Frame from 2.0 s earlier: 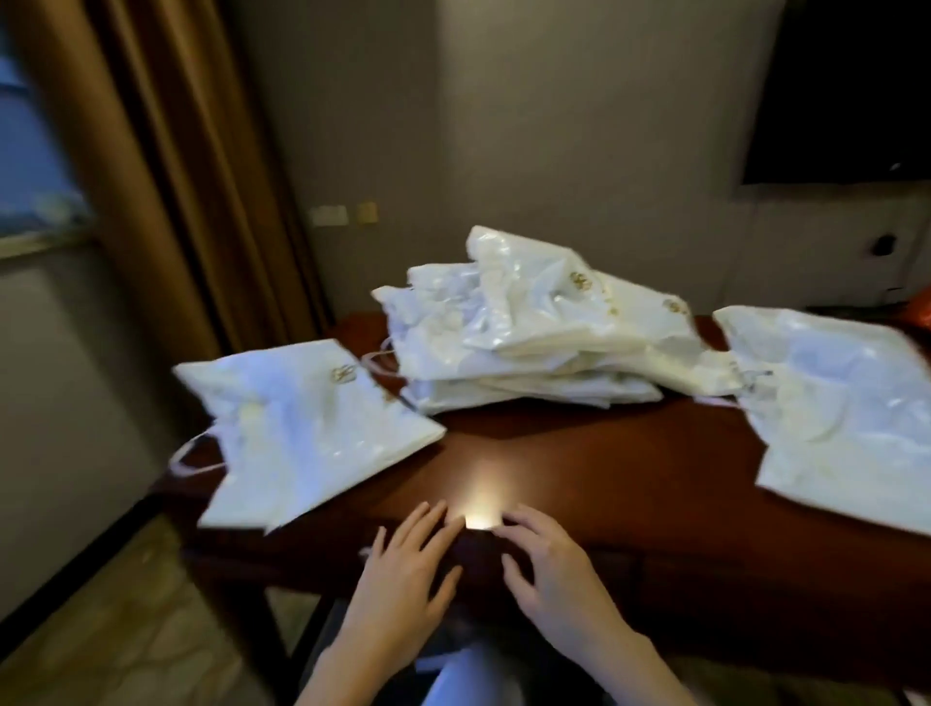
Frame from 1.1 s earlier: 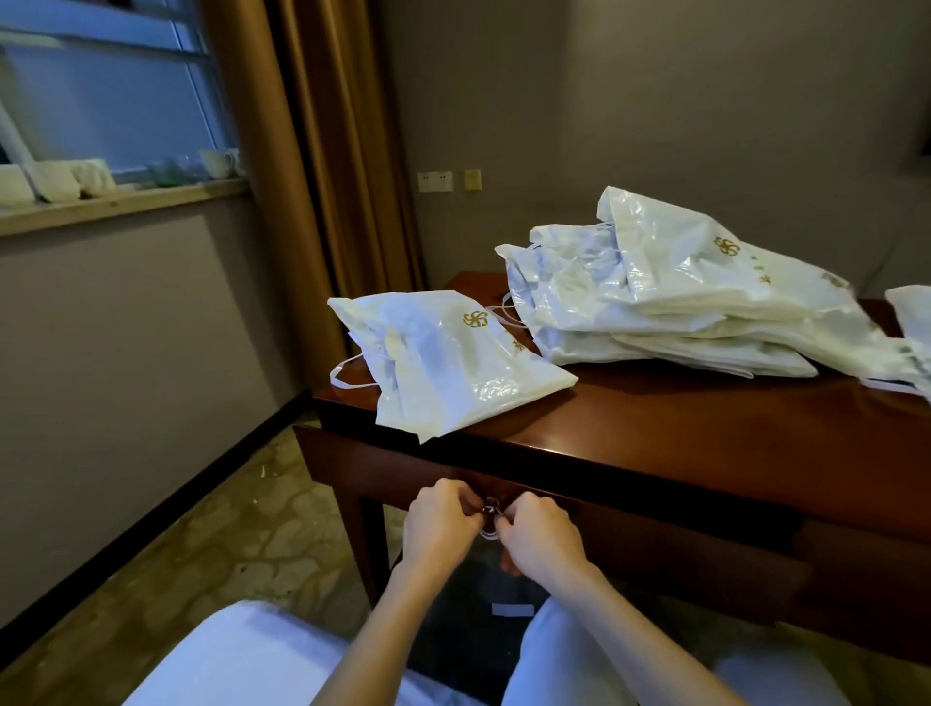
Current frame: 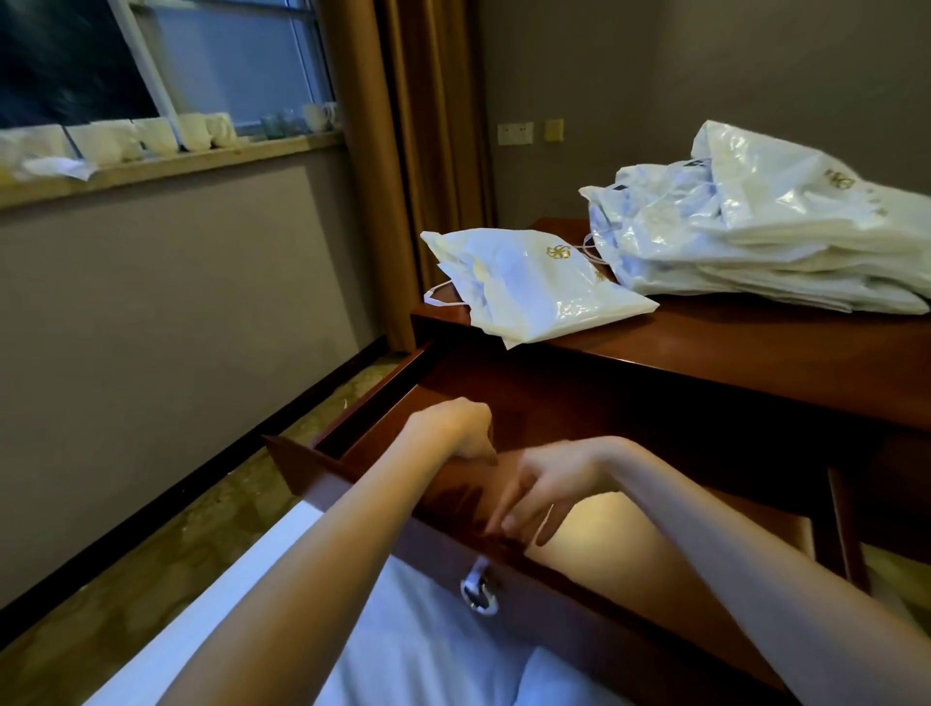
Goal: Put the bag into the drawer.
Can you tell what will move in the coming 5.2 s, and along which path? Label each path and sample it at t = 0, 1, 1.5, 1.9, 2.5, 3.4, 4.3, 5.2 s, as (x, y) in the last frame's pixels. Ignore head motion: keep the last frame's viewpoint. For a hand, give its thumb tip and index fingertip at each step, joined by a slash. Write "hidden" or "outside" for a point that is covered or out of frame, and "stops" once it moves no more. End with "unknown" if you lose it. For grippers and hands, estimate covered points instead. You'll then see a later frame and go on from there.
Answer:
dark wooden drawer: (545, 517) (534, 461) stops
white plastic bag with gold logo: (529, 284) (529, 284) (527, 281) (539, 314) (565, 371) (560, 388) (511, 411) (454, 405)
left hand: (494, 455)/(481, 441) (492, 305)/(486, 318) (522, 321)/(503, 319) (534, 292)/(451, 307) (553, 344)/(549, 348) (496, 354)/(455, 381) (522, 412)/(525, 413) (488, 368)/(472, 380)
right hand: (502, 519)/(488, 524) (567, 339)/(558, 311) (570, 313)/(560, 317) (555, 362)/(551, 368) (605, 298)/(628, 327) (589, 371)/(597, 352) (567, 372)/(595, 374) (447, 416)/(484, 367)

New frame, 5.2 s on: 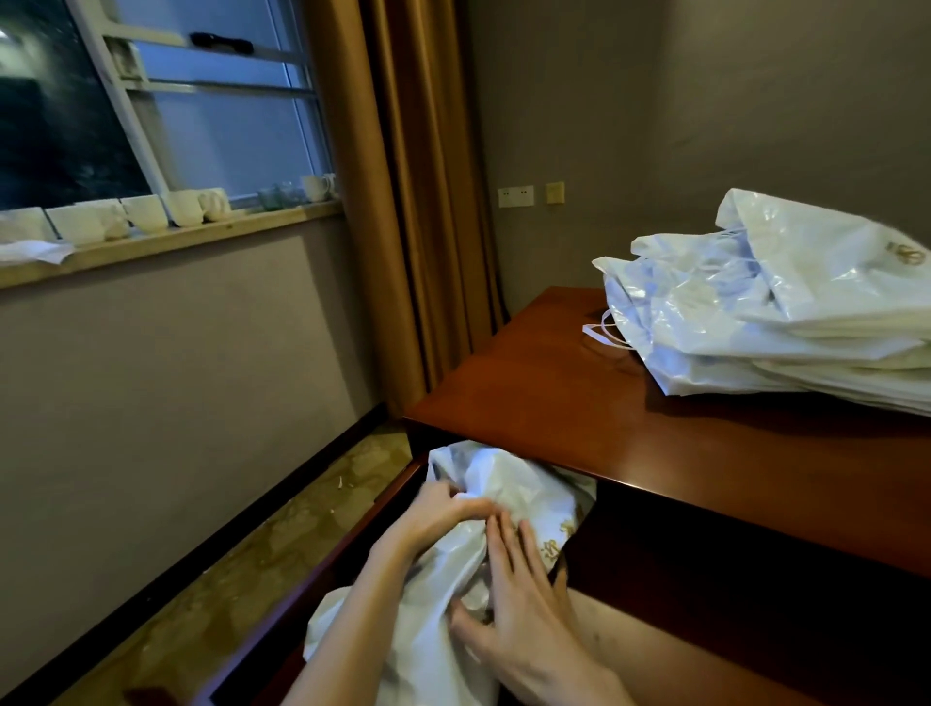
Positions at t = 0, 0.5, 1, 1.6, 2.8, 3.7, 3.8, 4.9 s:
white plastic bag with gold logo: hidden hidden hidden outside outside outside outside (750, 609)
left hand: (501, 498)/(480, 508) (464, 497)/(455, 477) (468, 491)/(461, 462) (772, 465)/(747, 439) outside outside outside (701, 550)/(678, 554)
right hand: (448, 589)/(496, 503) (427, 540)/(473, 463) (458, 552)/(497, 494) (869, 499)/(838, 466) outside outside outside (668, 536)/(691, 494)

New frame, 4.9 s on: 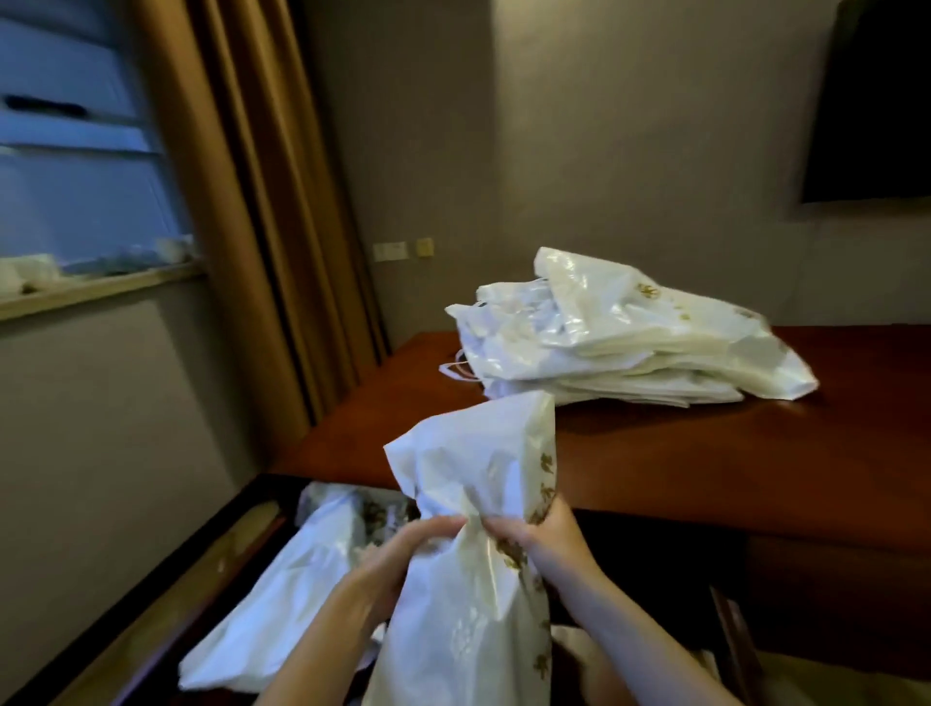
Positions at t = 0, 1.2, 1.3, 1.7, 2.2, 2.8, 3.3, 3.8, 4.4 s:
white plastic bag with gold logo: (291, 590) (291, 590) (291, 590) (291, 590) (291, 590) (291, 590) (314, 584) (325, 578) (302, 570)
white plastic bag with gold logo: (473, 553) (477, 612) (491, 606) (478, 614) (494, 618) (497, 610) (492, 606) (495, 600) (487, 598)
right hand: (478, 528)/(499, 492) (449, 596)/(459, 537) (418, 640)/(442, 557) (425, 617)/(439, 551) (449, 652)/(514, 553) (451, 654)/(509, 539) (462, 645)/(471, 526) (418, 621)/(423, 569) (494, 557)/(514, 554)

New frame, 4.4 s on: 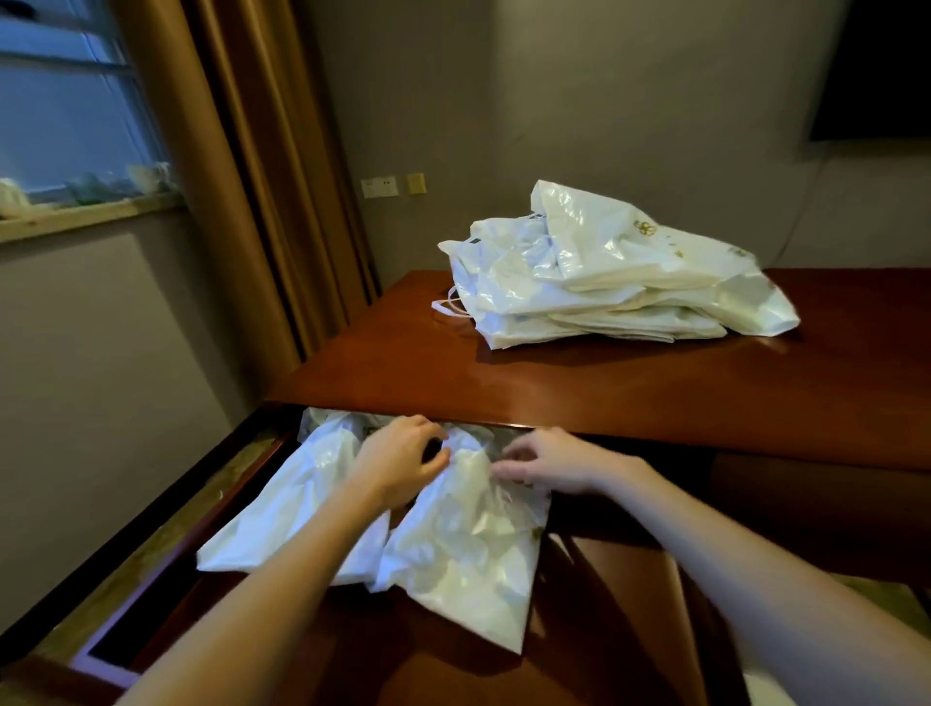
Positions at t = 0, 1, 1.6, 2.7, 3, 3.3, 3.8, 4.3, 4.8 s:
white plastic bag with gold logo: (605, 236) (618, 238) (634, 301) (632, 369) (617, 384) (579, 407) (463, 468) (322, 526) (323, 585)
left hand: (458, 446)/(447, 437) (577, 259)/(555, 270) (572, 339)/(554, 340) (611, 332)/(576, 355) (584, 359)/(574, 364) (499, 336)/(464, 343) (459, 399)/(468, 415) (297, 470)/(336, 473) (265, 556)/(264, 599)
right hand: (486, 469)/(504, 469) (677, 263)/(703, 274) (704, 369)/(707, 363) (650, 314)/(644, 331) (629, 345)/(624, 355) (610, 360)/(606, 362) (463, 414)/(450, 406) (295, 510)/(352, 415) (330, 630)/(314, 518)

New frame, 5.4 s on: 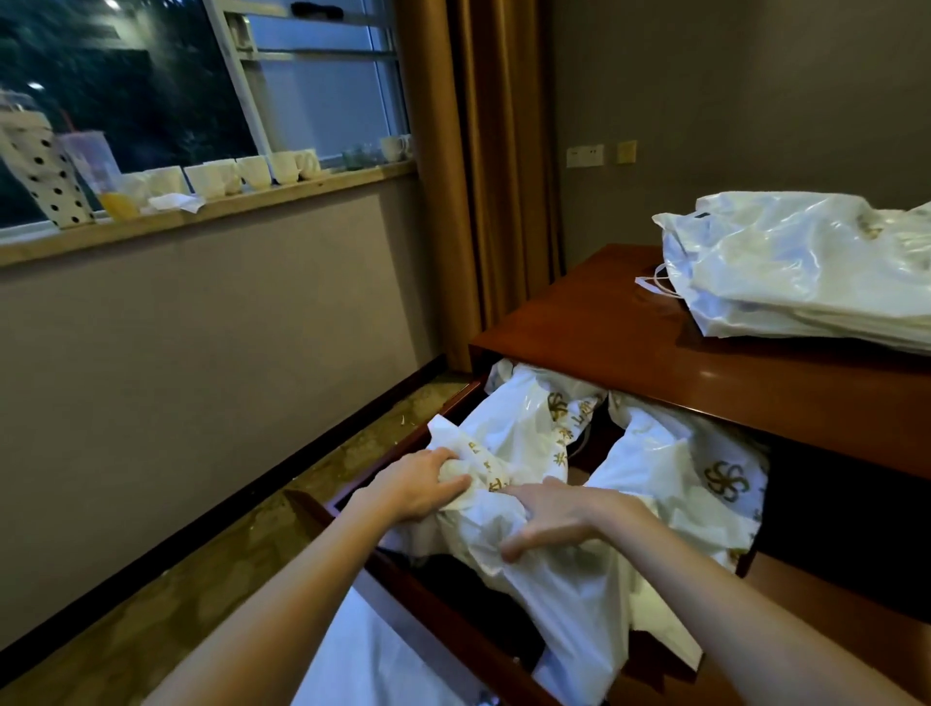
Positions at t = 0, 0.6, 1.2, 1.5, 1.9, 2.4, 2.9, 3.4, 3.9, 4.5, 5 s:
white plastic bag with gold logo: (509, 546) (484, 542) (487, 550) (488, 554) (485, 548) (473, 547) (481, 548) (486, 540) (470, 537) (488, 501) (452, 532)
left hand: (469, 474)/(455, 456) (468, 464)/(436, 466) (470, 473)/(459, 439) (477, 477)/(444, 463) (478, 462)/(463, 437) (459, 457)/(447, 428) (451, 484)/(431, 454) (453, 474)/(431, 431) (448, 484)/(429, 455) (430, 468)/(439, 441) (406, 488)/(400, 410)
right hand: (492, 556)/(486, 507) (446, 549)/(467, 469) (457, 539)/(478, 493) (470, 603)/(502, 523) (476, 595)/(494, 492) (495, 617)/(515, 510) (449, 546)/(498, 504) (478, 471)/(477, 455) (438, 533)/(476, 488) (476, 470)/(490, 433) (436, 507)/(462, 463)

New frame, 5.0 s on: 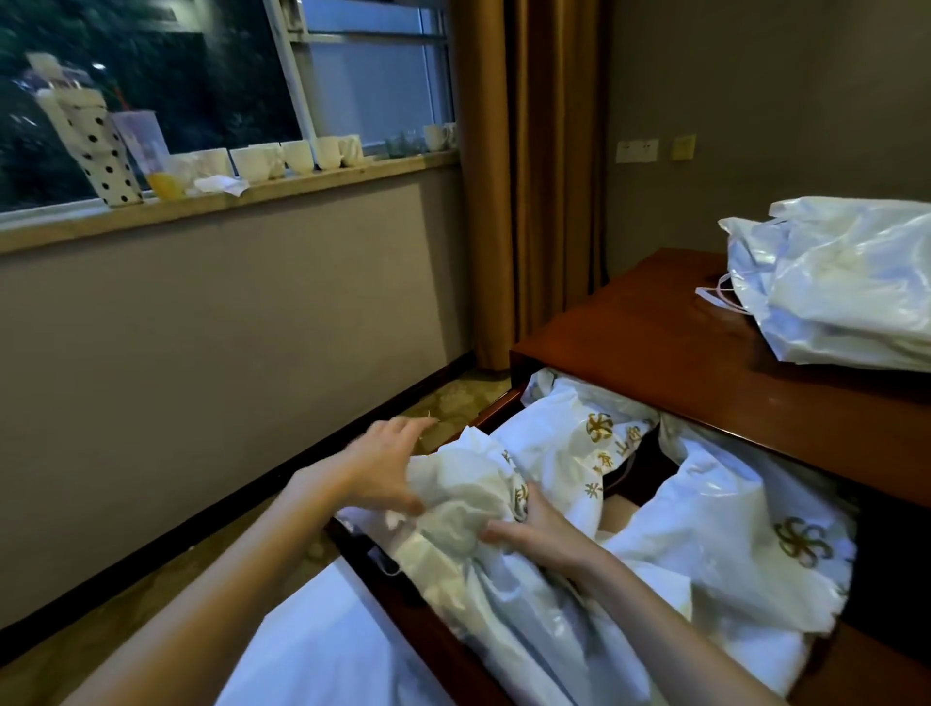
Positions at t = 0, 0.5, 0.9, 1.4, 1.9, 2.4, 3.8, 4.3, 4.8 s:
white plastic bag with gold logo: (487, 560) (494, 573) (503, 578) (513, 571) (507, 578) (515, 584) (522, 602) (498, 438) hidden
left hand: (440, 509)/(437, 419) (488, 506)/(483, 456) (491, 484)/(502, 475) (515, 485)/(506, 443) (505, 503)/(479, 446) (500, 525)/(473, 463) (519, 482)/(500, 453) (818, 357)/(816, 305) (827, 323)/(834, 313)
right hand: (472, 533)/(499, 482) (475, 515)/(498, 460) (498, 492)/(494, 481) (506, 605)/(521, 523) (511, 617)/(526, 516) (504, 617)/(526, 514) (542, 556)/(545, 494) (924, 389)/outside outside

